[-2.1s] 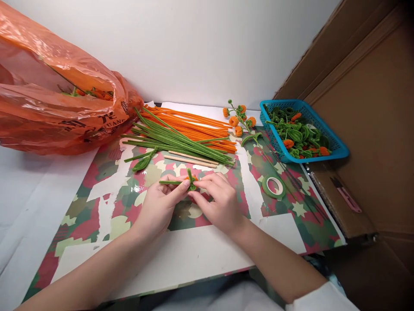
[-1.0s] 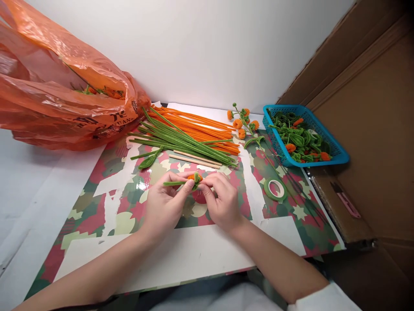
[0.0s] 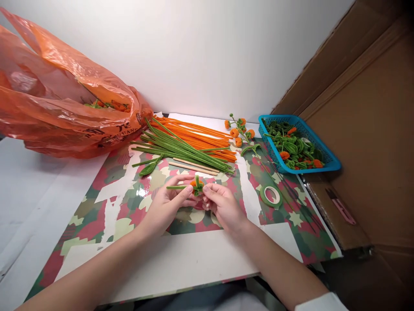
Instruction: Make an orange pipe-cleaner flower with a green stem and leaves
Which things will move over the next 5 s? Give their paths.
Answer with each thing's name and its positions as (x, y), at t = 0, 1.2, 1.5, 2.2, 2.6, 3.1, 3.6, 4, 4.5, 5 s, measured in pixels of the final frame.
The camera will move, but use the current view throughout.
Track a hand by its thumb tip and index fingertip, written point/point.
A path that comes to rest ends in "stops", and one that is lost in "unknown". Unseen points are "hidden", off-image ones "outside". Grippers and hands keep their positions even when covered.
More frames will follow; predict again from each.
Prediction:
orange pipe-cleaner flower with green stem: (196, 186) (196, 197) (192, 199) (197, 194) (195, 191) (196, 194) (198, 188) stops
left hand: (195, 184)/(194, 179) (202, 193)/(198, 187) (196, 191)/(200, 191) (197, 198)/(205, 191) (197, 195)/(201, 195) (196, 191)/(197, 200) (200, 195)/(202, 182) (197, 194)/(202, 185) (199, 199)/(202, 192) (199, 193)/(196, 183)
right hand: (202, 186)/(204, 196) (203, 190)/(205, 200) (200, 199)/(205, 206) (204, 194)/(207, 202) (203, 192)/(199, 193) (204, 193)/(195, 197) (206, 191)/(202, 193) (199, 195)/(196, 190) (202, 191)/(204, 198) (197, 199)/(206, 195)

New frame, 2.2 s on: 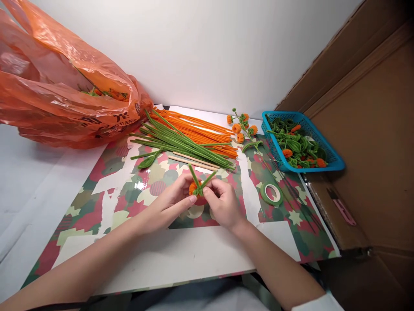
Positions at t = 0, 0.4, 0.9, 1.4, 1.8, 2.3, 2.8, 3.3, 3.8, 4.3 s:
left hand: (196, 194)/(204, 186) (196, 190)/(201, 190) (195, 186)/(196, 195) (199, 190)/(201, 177) (197, 189)/(201, 180) (199, 194)/(201, 187) (198, 188)/(196, 178) (197, 196)/(196, 184) (193, 193)/(195, 187) (191, 192)/(195, 187)
right hand: (204, 190)/(206, 198) (203, 187)/(199, 189) (203, 189)/(195, 192) (206, 186)/(201, 188) (198, 191)/(195, 185) (201, 187)/(203, 194) (196, 194)/(206, 190) (201, 190)/(199, 192) (200, 189)/(197, 193) (196, 191)/(197, 193)

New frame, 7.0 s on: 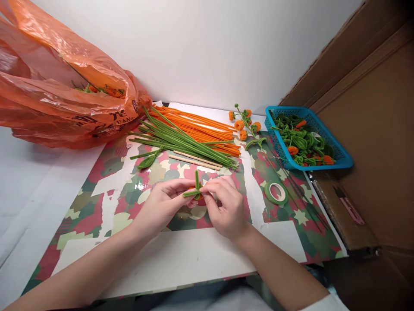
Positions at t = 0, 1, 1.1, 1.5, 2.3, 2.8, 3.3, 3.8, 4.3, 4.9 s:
orange pipe-cleaner flower with green stem: (197, 190) (197, 187) (197, 186) (198, 188) (196, 186) (195, 187) (200, 192) (199, 181) (198, 185) (201, 187)
left hand: (200, 191)/(200, 189) (201, 191)/(187, 194) (200, 191)/(187, 197) (196, 190)/(190, 204) (192, 195)/(188, 209) (197, 187)/(184, 202) (194, 200)/(192, 214) (189, 178)/(192, 190) (194, 189)/(193, 195) (193, 194)/(194, 199)
right hand: (209, 191)/(199, 196) (205, 191)/(203, 201) (205, 190)/(204, 202) (204, 188)/(207, 202) (200, 192)/(205, 201) (204, 191)/(199, 198) (200, 193)/(203, 197) (203, 187)/(204, 194) (203, 192)/(206, 200) (204, 187)/(208, 196)

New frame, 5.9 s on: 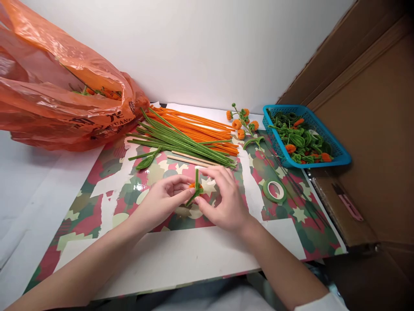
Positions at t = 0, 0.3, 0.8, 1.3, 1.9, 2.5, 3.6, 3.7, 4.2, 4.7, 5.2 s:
orange pipe-cleaner flower with green stem: (196, 189) (195, 193) (196, 199) (196, 197) (199, 195) (195, 197) (201, 191) (201, 191) (193, 196) stops
left hand: (198, 189)/(196, 186) (199, 195)/(197, 188) (198, 196)/(200, 197) (202, 195)/(198, 192) (203, 194)/(199, 192) (201, 201)/(202, 196) (192, 197)/(203, 194) (195, 196)/(202, 192) (201, 202)/(198, 193) (202, 200)/(199, 193) (193, 200)/(200, 197)
right hand: (199, 196)/(198, 174) (199, 194)/(195, 200) (197, 204)/(204, 211) (198, 202)/(198, 206) (202, 190)/(200, 185) (203, 196)/(196, 195) (199, 191)/(205, 192) (200, 191)/(205, 192) (202, 199)/(200, 200) (204, 200)/(203, 203) (201, 190)/(208, 200)

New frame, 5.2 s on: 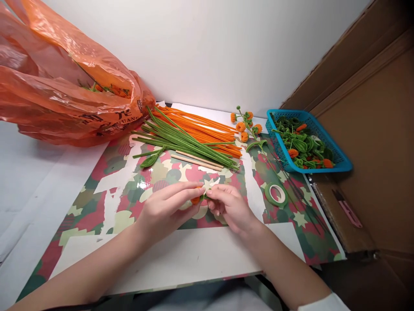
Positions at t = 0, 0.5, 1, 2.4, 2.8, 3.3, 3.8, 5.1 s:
orange pipe-cleaner flower with green stem: (200, 196) (195, 190) (196, 194) (202, 190) (193, 190) (198, 192) (192, 192) (191, 191)
left hand: (197, 200)/(204, 197) (205, 195)/(200, 187) (198, 197)/(201, 192) (195, 201)/(205, 197) (200, 196)/(196, 188) (193, 195)/(201, 192) (199, 199)/(194, 192) (199, 195)/(196, 191)
right hand: (205, 190)/(212, 201) (206, 194)/(198, 195) (201, 197)/(203, 195) (203, 192)/(206, 198) (206, 191)/(202, 192) (202, 192)/(204, 202) (200, 196)/(198, 200) (206, 191)/(201, 196)

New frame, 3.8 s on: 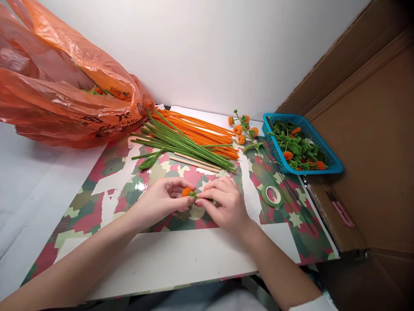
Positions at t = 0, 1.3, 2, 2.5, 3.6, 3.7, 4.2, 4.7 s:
orange pipe-cleaner flower with green stem: (190, 194) (190, 192) (199, 193) (197, 190) (199, 188) (203, 184) (201, 194) (202, 193)
left hand: (197, 200)/(192, 193) (197, 196)/(194, 192) (192, 202)/(203, 200) (195, 187)/(197, 186) (199, 191)/(202, 182) (200, 188)/(201, 175) (201, 190)/(206, 187) (201, 200)/(207, 184)
right hand: (199, 197)/(196, 201) (204, 192)/(199, 197) (202, 197)/(203, 203) (199, 197)/(199, 193) (205, 189)/(206, 194) (208, 185)/(208, 190) (207, 194)/(209, 205) (207, 199)/(217, 207)

